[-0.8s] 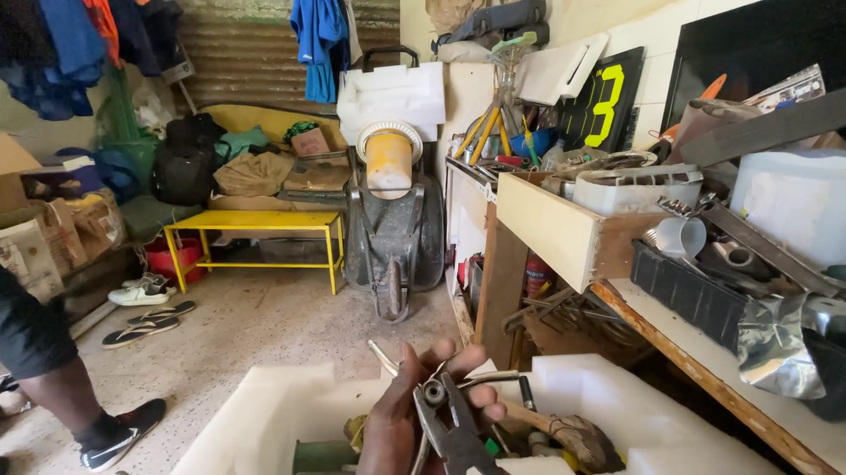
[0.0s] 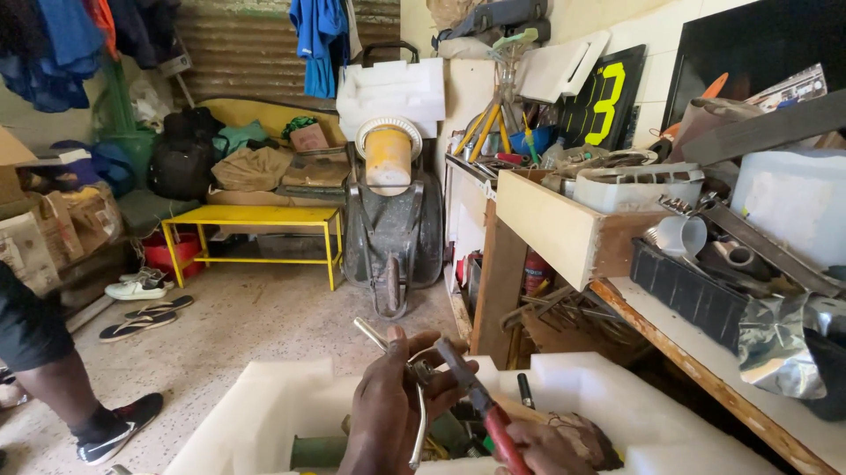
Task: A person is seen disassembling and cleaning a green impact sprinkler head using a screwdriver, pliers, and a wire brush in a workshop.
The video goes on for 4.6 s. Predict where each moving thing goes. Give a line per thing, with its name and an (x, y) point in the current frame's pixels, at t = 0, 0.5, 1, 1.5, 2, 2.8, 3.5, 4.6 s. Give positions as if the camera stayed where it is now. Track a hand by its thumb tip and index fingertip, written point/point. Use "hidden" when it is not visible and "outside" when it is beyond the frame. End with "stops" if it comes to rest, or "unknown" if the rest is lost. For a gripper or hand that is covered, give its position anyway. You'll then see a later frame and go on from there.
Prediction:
red-handled pliers: (486, 409) (459, 418) (456, 412) (461, 377) (431, 360) (430, 363) (404, 326) (416, 338)
metal sprinkler rotor with three thin arms: (415, 375) (404, 370) (408, 366) (401, 338) (384, 325) (394, 319) (362, 299) (373, 310)
left hand: (401, 327)/(439, 335) (389, 326)/(431, 340) (391, 322)/(433, 338) (404, 309)/(421, 307) (365, 303)/(391, 297) (386, 291)/(405, 294) (355, 283)/(382, 283) (373, 305)/(386, 298)
right hand: (504, 451)/(492, 445) (487, 459)/(471, 404) (486, 450)/(471, 426) (472, 437)/(484, 425) (431, 409)/(452, 416) (429, 403)/(441, 410) (415, 360)/(425, 350) (419, 366)/(431, 371)

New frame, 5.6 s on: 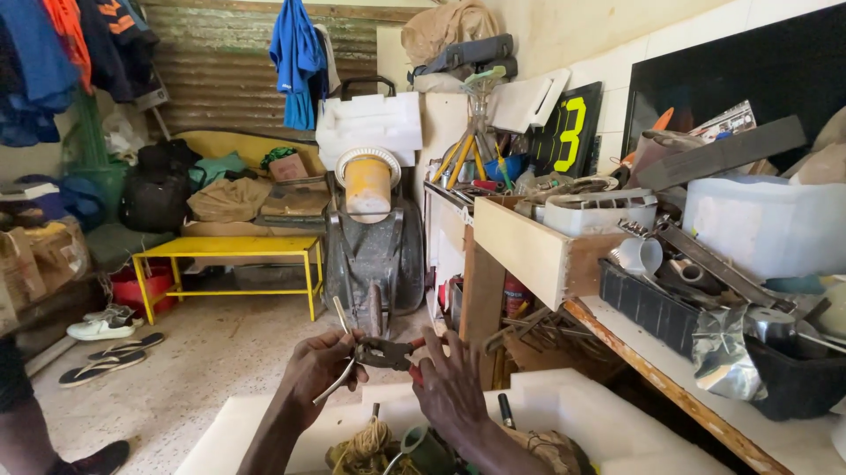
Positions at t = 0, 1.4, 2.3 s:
right hand: (416, 376)/(427, 372) (405, 380)/(423, 401) (415, 382)/(421, 376)

